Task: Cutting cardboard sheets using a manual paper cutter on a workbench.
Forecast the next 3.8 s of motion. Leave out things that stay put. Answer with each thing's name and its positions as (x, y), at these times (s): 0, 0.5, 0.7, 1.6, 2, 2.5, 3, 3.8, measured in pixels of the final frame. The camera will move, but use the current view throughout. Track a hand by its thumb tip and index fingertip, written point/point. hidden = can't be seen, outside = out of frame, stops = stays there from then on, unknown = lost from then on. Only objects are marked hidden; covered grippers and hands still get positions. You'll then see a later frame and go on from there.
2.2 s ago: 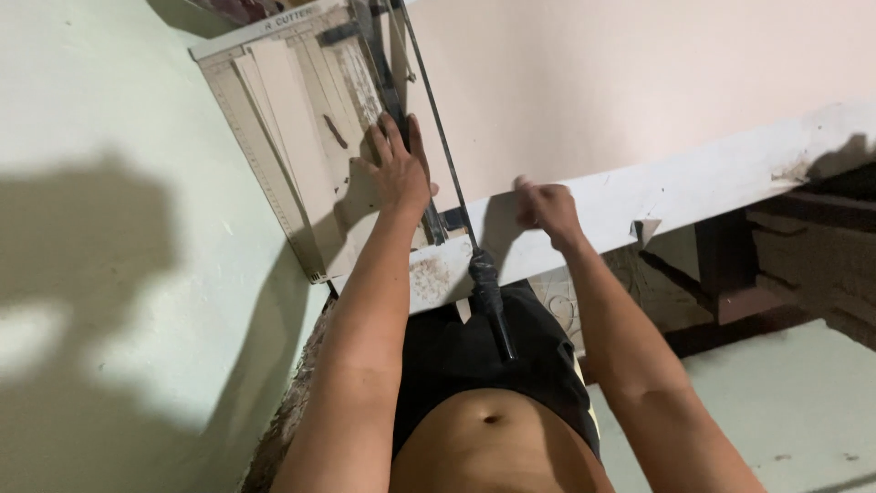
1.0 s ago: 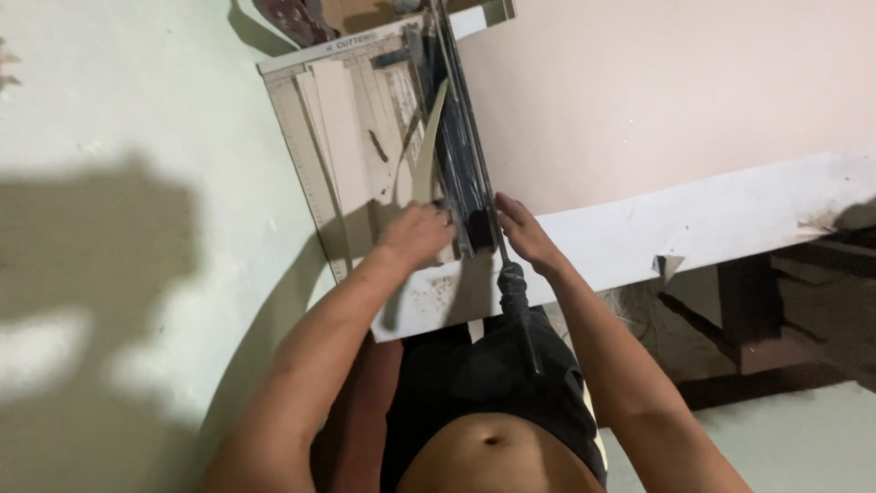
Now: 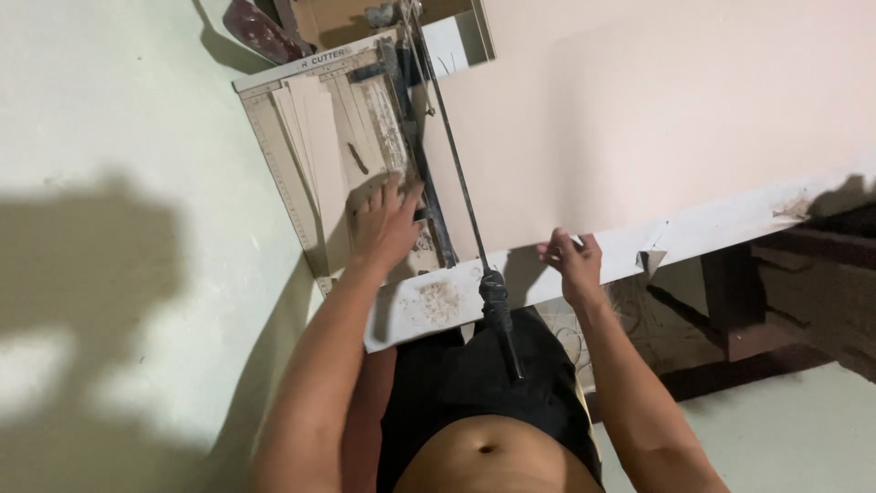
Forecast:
large beige cardboard sheet: (671, 130) (661, 114) (659, 109) (675, 109) (667, 117) (659, 104) stops
beige cardboard strip: hidden hidden hidden (363, 171) (342, 181) stops
beige cardboard strip: hidden hidden hidden hidden hidden hidden (439, 143) (389, 178)
left hand: (423, 222)/(418, 187) (446, 209)/(428, 146) (445, 209)/(428, 146) (384, 247)/(389, 253) (437, 215)/(431, 171) (451, 217)/(435, 149) (450, 217)/(435, 155) (428, 257)/(428, 258)
right hand: (560, 228)/(566, 232) (543, 206)/(543, 221) (482, 302)/(506, 244) (592, 186)/(601, 202) (557, 213)/(560, 212) (505, 274)/(519, 239) (480, 307)/(498, 271) (499, 300)/(500, 269)

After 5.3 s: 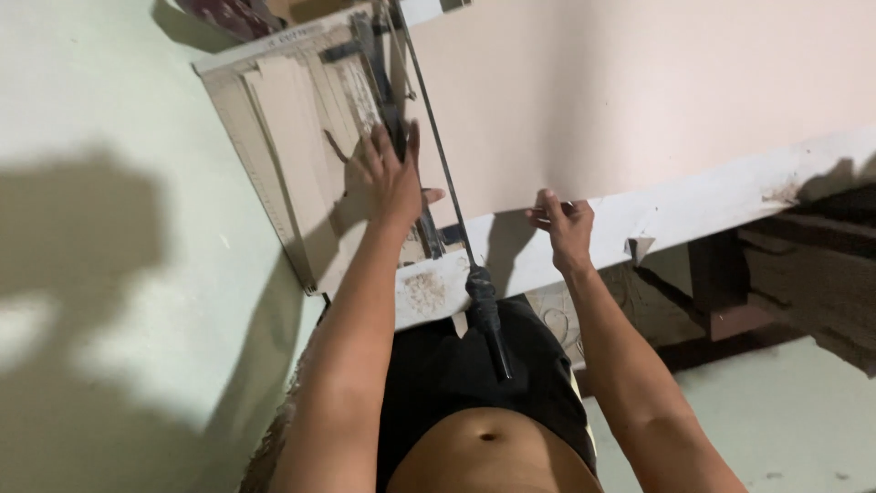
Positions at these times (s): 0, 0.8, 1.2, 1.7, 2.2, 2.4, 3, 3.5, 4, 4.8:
beige cardboard strip: hidden (416, 132) (403, 156) (301, 161) hidden hidden hidden hidden hidden hidden
beige cardboard strip: hidden hidden hidden hidden hidden hidden (415, 157) (314, 170) stops
left hand: (437, 193)/(410, 124) (429, 200)/(408, 127) (449, 219)/(435, 234) (385, 212)/(394, 191) (435, 205)/(414, 132) (434, 207)/(415, 134) (447, 218)/(449, 211) (387, 210)/(388, 179) (437, 205)/(412, 138) (445, 220)/(439, 226)
right hand: (546, 192)/(545, 193) (471, 299)/(483, 252) (552, 214)/(567, 211) (544, 209)/(549, 208) (506, 236)/(514, 230) (468, 305)/(485, 256) (535, 225)/(551, 216) (543, 210)/(548, 211) (507, 237)/(515, 227) (541, 235)/(545, 225)

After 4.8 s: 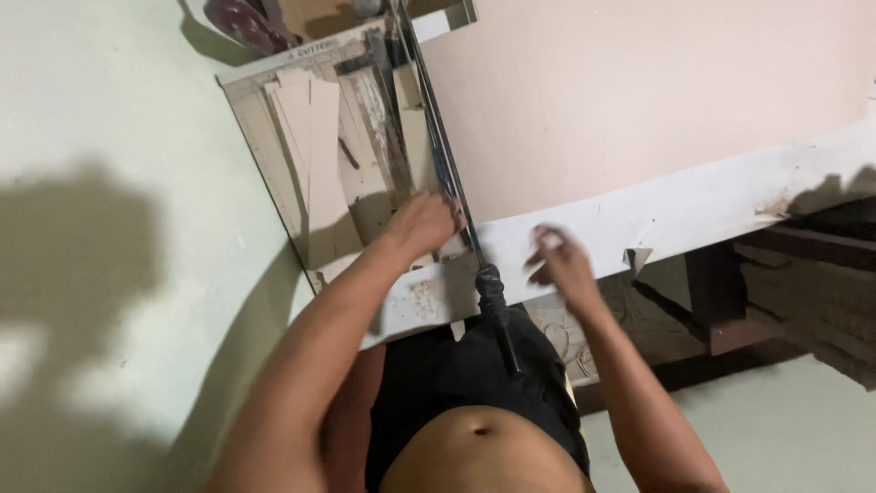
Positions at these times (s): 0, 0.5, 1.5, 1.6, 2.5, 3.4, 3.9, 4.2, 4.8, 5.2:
large beige cardboard sheet: (650, 93) (639, 128) (639, 100) (639, 100) (639, 100) (639, 100) (639, 100) (639, 100) (612, 99) (638, 91)
beige cardboard strip: hidden hidden hidden hidden hidden hidden (433, 135) (433, 158) (323, 169) hidden
left hand: (444, 226)/(439, 231) (375, 212)/(317, 156) (440, 217)/(427, 147) (442, 218)/(425, 148) (431, 246)/(429, 252) (448, 214)/(430, 145) (447, 214)/(434, 145) (473, 214)/(472, 222) (355, 238)/(361, 240) (358, 192)/(282, 178)
right hand: (536, 236)/(540, 228) (568, 227)/(573, 234) (528, 217)/(523, 231) (509, 240)/(514, 233) (573, 202)/(585, 210) (524, 235)/(524, 235) (484, 306)/(499, 257) (507, 240)/(504, 227) (469, 218)/(468, 196) (600, 181)/(603, 189)

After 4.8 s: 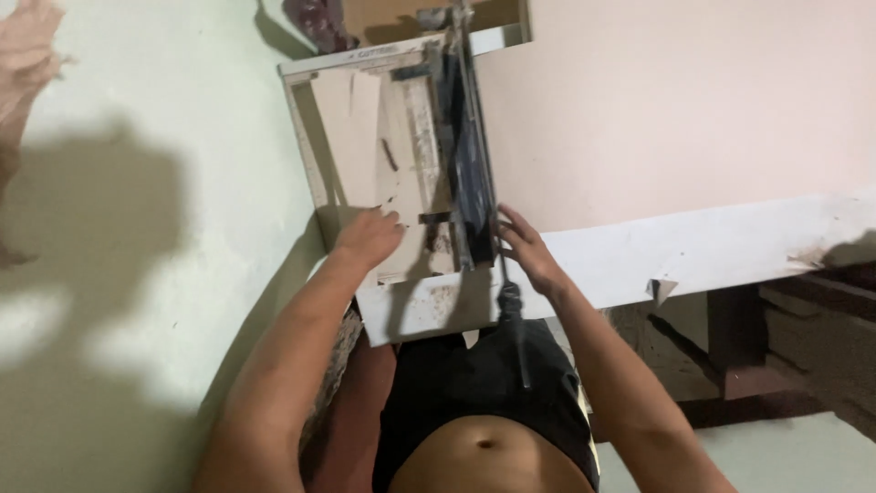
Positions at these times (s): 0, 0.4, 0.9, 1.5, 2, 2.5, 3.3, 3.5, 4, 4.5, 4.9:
paper cutter blade arm with black handle: (502, 257) (502, 257) (502, 257) (502, 257) (501, 240) (507, 257) (507, 257) (507, 257) (505, 250) (508, 257) (508, 257)
large beige cardboard sheet: (657, 126) (680, 122) (662, 159) (657, 148) (664, 140) (664, 140) (635, 147) (643, 137) (643, 137) (643, 137) (632, 154)
beige cardboard strip: hidden hidden hidden hidden (475, 146) (442, 166) (370, 159) (370, 159) (370, 159) hidden hidden
beige cardboard strip: hidden hidden hidden hidden hidden hidden hidden hidden (474, 148) (408, 154) (368, 162)
left hand: (384, 234)/(390, 237) (395, 190)/(326, 168) (387, 193)/(331, 167) (472, 218)/(465, 152) (474, 217)/(466, 150) (456, 244)/(457, 247) (482, 223)/(466, 156) (472, 220)/(465, 153) (484, 220)/(466, 155) (430, 244)/(426, 256) (443, 212)/(448, 187)
right hand: (499, 227)/(500, 206) (632, 205)/(632, 215) (595, 240)/(595, 242) (569, 227)/(562, 243) (499, 305)/(513, 265) (577, 246)/(578, 249) (561, 227)/(557, 232) (547, 247)/(544, 252) (499, 317)/(520, 271) (601, 213)/(606, 232) (570, 241)/(566, 244)

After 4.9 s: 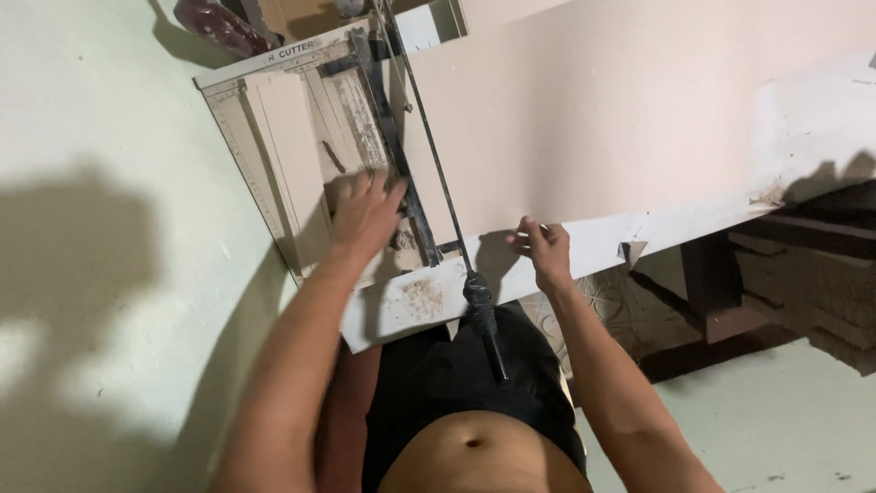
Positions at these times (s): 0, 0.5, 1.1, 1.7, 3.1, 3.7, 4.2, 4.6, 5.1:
large beige cardboard sheet: (575, 120) (566, 120) (573, 101) (573, 101) hidden (617, 118) (573, 128) (566, 119) (556, 107)
beige cardboard strip: hidden hidden (416, 141) (327, 150) hidden hidden hidden hidden hidden
left hand: (391, 210)/(392, 183) (429, 210)/(407, 141) (425, 211)/(408, 140) (381, 245)/(380, 248) (291, 178)/(271, 147) (328, 221)/(277, 207) (346, 236)/(290, 215) (437, 207)/(413, 142) (426, 208)/(407, 142)
right hand: (528, 219)/(525, 222) (520, 213)/(516, 217) (466, 300)/(479, 256) (566, 216)/(575, 213) unknown

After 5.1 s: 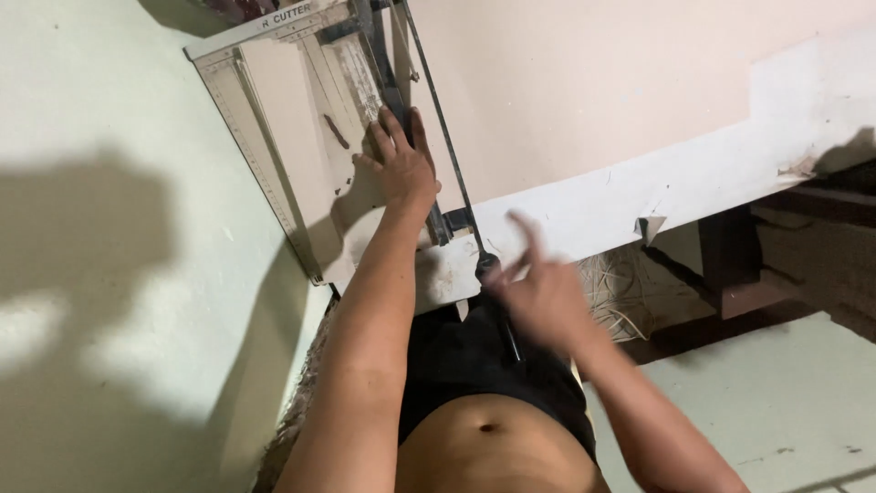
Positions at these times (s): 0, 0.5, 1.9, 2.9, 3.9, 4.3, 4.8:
large beige cardboard sheet: (582, 74) (582, 74) (582, 74) (582, 74) (572, 68) (556, 76) (556, 76)
beige cardboard strip: hidden hidden hidden (420, 109) (306, 132) stops
left hand: (432, 186)/(410, 115) (431, 186)/(420, 128) (437, 189)/(417, 116) (456, 189)/(454, 164) (448, 182)/(417, 112) (439, 181)/(415, 110) (465, 191)/(457, 146)
right hand: (497, 262)/(505, 216) (476, 308)/(504, 243) (510, 207)/(508, 216) (498, 294)/(505, 250) (533, 178)/(530, 180) (465, 307)/(495, 243) (489, 305)/(512, 246)

